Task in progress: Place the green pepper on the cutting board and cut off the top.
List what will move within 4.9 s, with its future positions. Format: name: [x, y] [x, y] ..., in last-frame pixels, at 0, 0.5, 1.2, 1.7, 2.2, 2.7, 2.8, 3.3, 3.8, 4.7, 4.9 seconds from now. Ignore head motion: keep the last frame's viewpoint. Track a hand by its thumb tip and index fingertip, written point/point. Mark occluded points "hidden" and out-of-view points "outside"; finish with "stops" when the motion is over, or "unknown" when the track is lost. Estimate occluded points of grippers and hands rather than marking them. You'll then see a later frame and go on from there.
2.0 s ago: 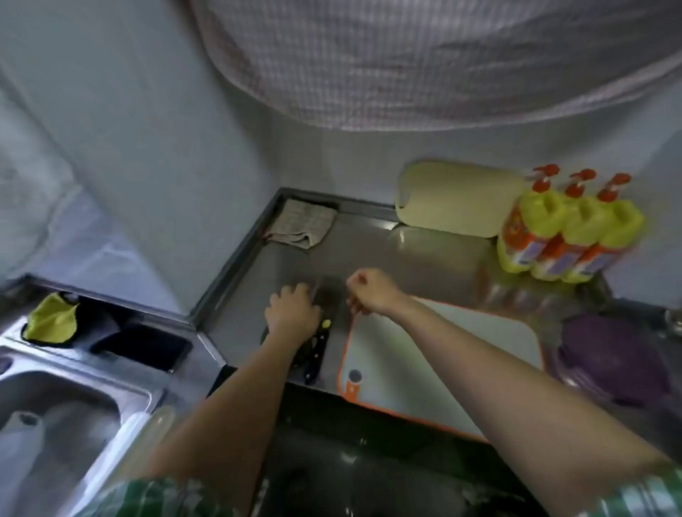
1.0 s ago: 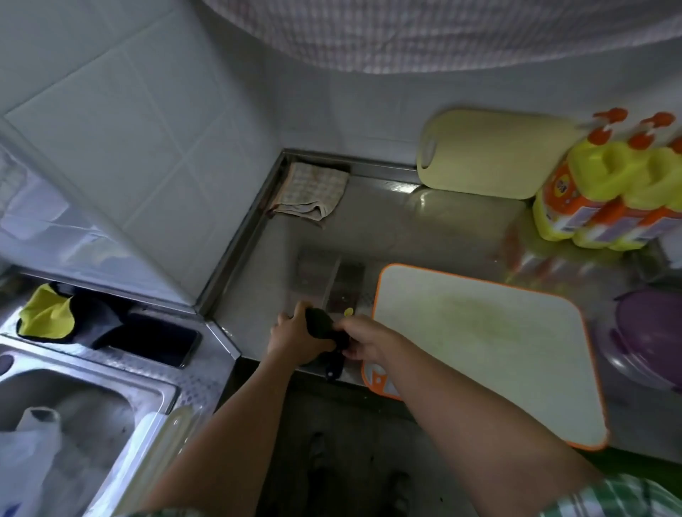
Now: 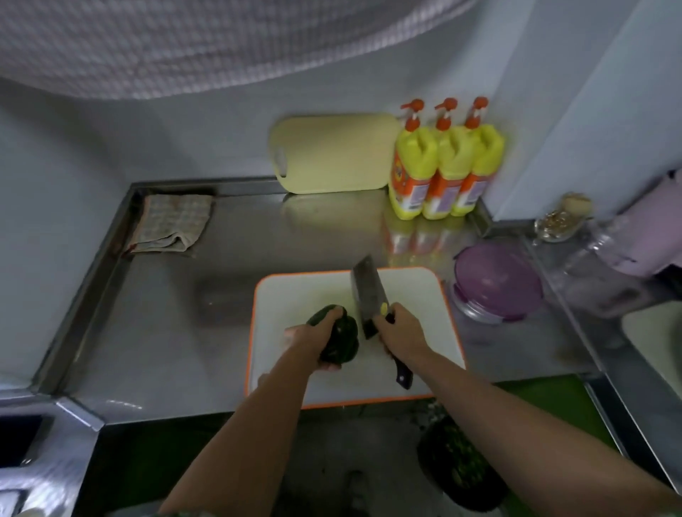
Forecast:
green bell pepper: [336, 335] [343, 326] [351, 330] [345, 325] [361, 325] stops
cleaver with black handle: [376, 310] [372, 303] [376, 320] [369, 322] [389, 307] [390, 310] [391, 309] [387, 306] [376, 303] stops
left hand: [344, 306]/[316, 328] [348, 347]/[333, 302] [363, 351]/[338, 306] [359, 347]/[330, 305] [371, 330]/[346, 300] [368, 328]/[346, 303] stops
right hand: [374, 314]/[385, 322] [377, 312]/[379, 314] [382, 330]/[395, 334] [372, 329]/[374, 325] [400, 316]/[400, 313] [404, 319]/[399, 314] [401, 317]/[400, 315] [397, 314]/[400, 316] [387, 312]/[388, 308] [389, 323]/[391, 319] [386, 319]/[387, 315]

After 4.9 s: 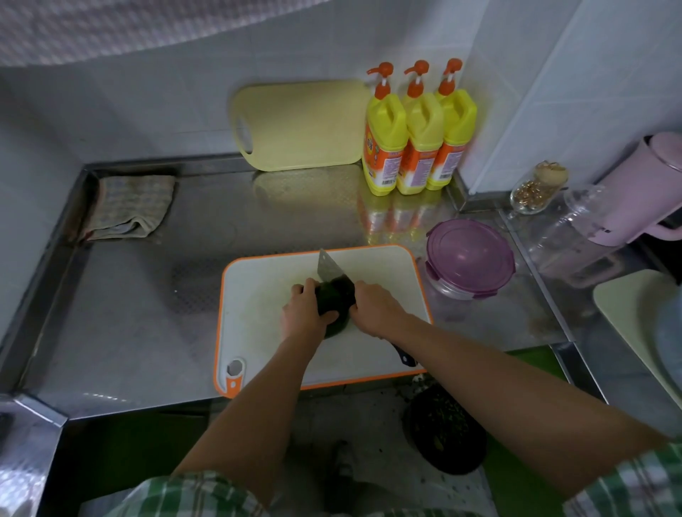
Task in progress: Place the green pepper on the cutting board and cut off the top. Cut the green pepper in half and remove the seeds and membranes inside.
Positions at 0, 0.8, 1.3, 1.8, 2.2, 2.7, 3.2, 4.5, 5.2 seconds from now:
green bell pepper: [330, 308] [331, 308] [331, 308] [332, 308] [336, 304] [336, 296] [333, 292] [312, 293] [291, 298]
cleaver with black handle: [345, 286] [344, 288] [341, 288] [347, 295] [346, 290] [346, 287] [342, 281] [349, 280] [393, 279]
left hand: [333, 310]/[317, 288] [332, 309]/[316, 289] [331, 309]/[316, 288] [332, 309]/[317, 286] [342, 334]/[317, 276] [337, 313]/[319, 281] [335, 305]/[320, 277] [313, 312]/[305, 269] [339, 299]/[342, 278]
right hand: [354, 301]/[356, 296] [353, 303]/[355, 297] [352, 308]/[353, 299] [355, 308]/[358, 308] [356, 310]/[359, 305] [353, 306]/[360, 293] [348, 304]/[355, 289] [355, 290]/[360, 290] [405, 293]/[402, 286]

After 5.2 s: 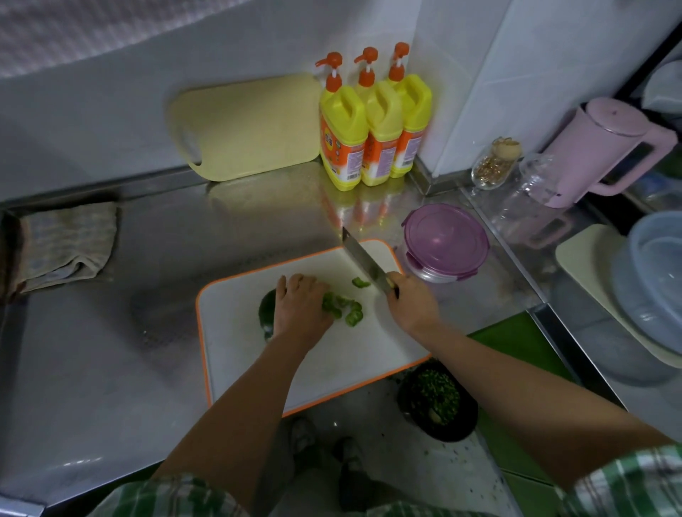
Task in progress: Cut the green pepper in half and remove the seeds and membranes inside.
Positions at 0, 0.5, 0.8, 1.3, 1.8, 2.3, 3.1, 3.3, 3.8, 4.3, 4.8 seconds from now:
green bell pepper: [270, 313] [270, 313] [270, 313] [270, 313] [270, 313] [270, 313] [270, 313] [281, 305] [281, 304] [290, 310] [293, 306]
cleaver with black handle: [376, 274] [373, 275] [367, 279] [367, 287] [367, 287] [367, 287] [367, 287] [364, 288] [372, 278] [318, 289] [315, 277]
pepper stem piece: [334, 304] [344, 299] [347, 276] [365, 283] [425, 331] [484, 376] hidden hidden hidden hidden hidden
left hand: [329, 307]/[327, 284] [341, 295]/[340, 293] [339, 271]/[341, 275] [353, 274]/[349, 280] [392, 345]/[398, 322] [437, 350]/[431, 344] [379, 311]/[375, 308] [321, 312]/[302, 296] [302, 302]/[270, 284] [279, 303]/[266, 296] [286, 309]/[267, 298]
right hand: [393, 288]/[388, 281] [391, 305]/[384, 279] [381, 308]/[377, 289] [355, 293]/[354, 288] [412, 324]/[416, 335] [487, 365]/[489, 387] [412, 319]/[412, 334] [369, 328]/[382, 309] [367, 300]/[379, 294] [335, 307]/[337, 303] [328, 295]/[332, 293]

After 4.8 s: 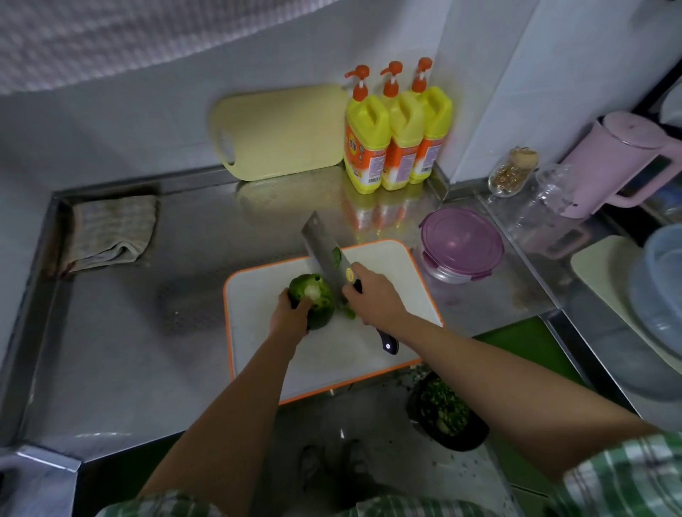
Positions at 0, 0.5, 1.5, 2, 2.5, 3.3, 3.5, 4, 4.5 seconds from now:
cleaver with black handle: [335, 271] [324, 276] [313, 269] [315, 271] [320, 276] [325, 292] [325, 292] [324, 294] [322, 298]
left hand: [307, 297]/[289, 288] [308, 298]/[289, 287] [310, 297]/[303, 293] [309, 296]/[305, 291] [314, 297]/[298, 284] [311, 298]/[311, 291] [313, 298]/[311, 290] [309, 299]/[309, 289] [305, 303]/[300, 289]
right hand: [348, 284]/[351, 282] [342, 298]/[345, 294] [327, 288]/[330, 287] [332, 294]/[333, 296] [338, 306]/[338, 309] [339, 315]/[340, 308] [339, 316]/[340, 309] [330, 319]/[334, 317] [333, 331]/[333, 323]

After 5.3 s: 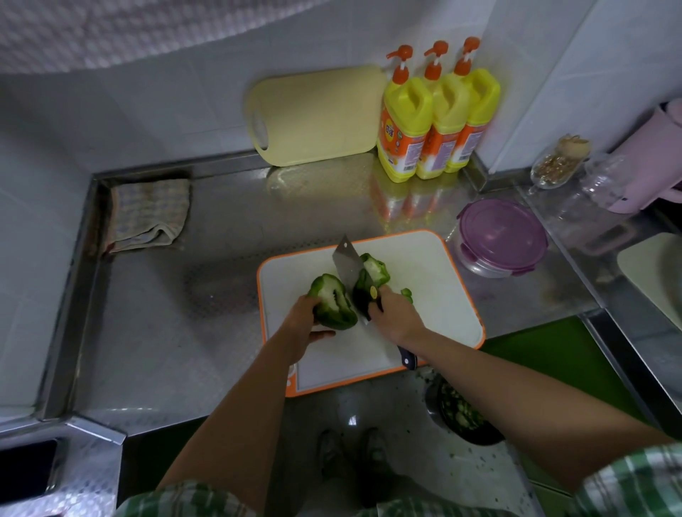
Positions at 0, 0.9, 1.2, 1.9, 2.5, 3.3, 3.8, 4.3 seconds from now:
green bell pepper: [332, 302] [317, 304] [329, 291] [335, 295] [338, 295] stops
cleaver with black handle: [359, 286] [350, 277] [355, 262] [345, 270] [345, 274] [339, 266] stops
left hand: [319, 300]/[324, 298] [312, 314]/[296, 301] [308, 301]/[315, 273] [335, 304]/[318, 286] [339, 304]/[324, 290] [329, 293]/[325, 289] [327, 291]/[326, 291] [323, 292]/[324, 291]
right hand: [372, 301]/[378, 300] [364, 300]/[367, 291] [370, 293]/[383, 287] [364, 292]/[370, 289] [366, 294]/[370, 287] [357, 290]/[361, 281] stops

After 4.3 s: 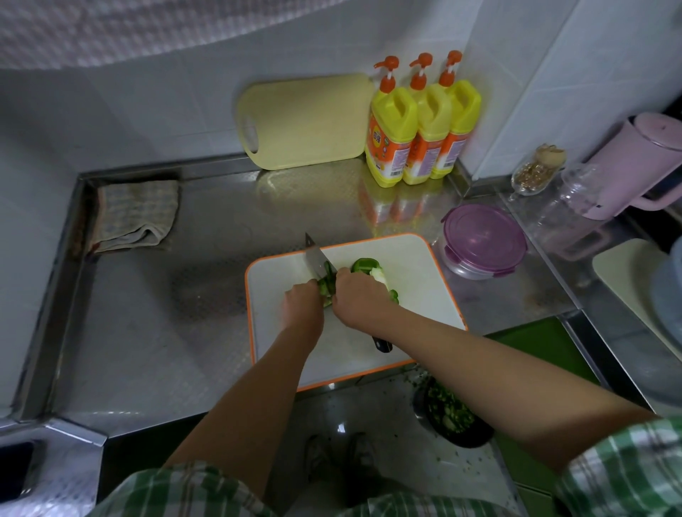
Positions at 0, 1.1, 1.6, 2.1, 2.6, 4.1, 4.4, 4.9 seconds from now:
green bell pepper: [324, 290] [312, 293] [292, 298] [283, 298] stops
cleaver with black handle: [323, 268] [319, 286] [313, 277] [412, 264] [413, 276] [397, 270] [395, 271] [390, 267]
green pepper half: [369, 272] [369, 272] [369, 272] [369, 272] [386, 288] [383, 281] stops
left hand: [311, 292]/[312, 291] [308, 291]/[300, 287] [287, 294]/[270, 281] [348, 265]/[353, 246] [365, 280]/[371, 264] [373, 280]/[368, 274] [369, 282]/[365, 271] [367, 284]/[365, 276]
right hand: [342, 289]/[344, 280] [334, 312]/[339, 302] [329, 295]/[335, 292] [419, 278]/[422, 283] [422, 291]/[426, 296] [409, 290]/[413, 290] [407, 290]/[412, 292] [400, 286]/[406, 287]

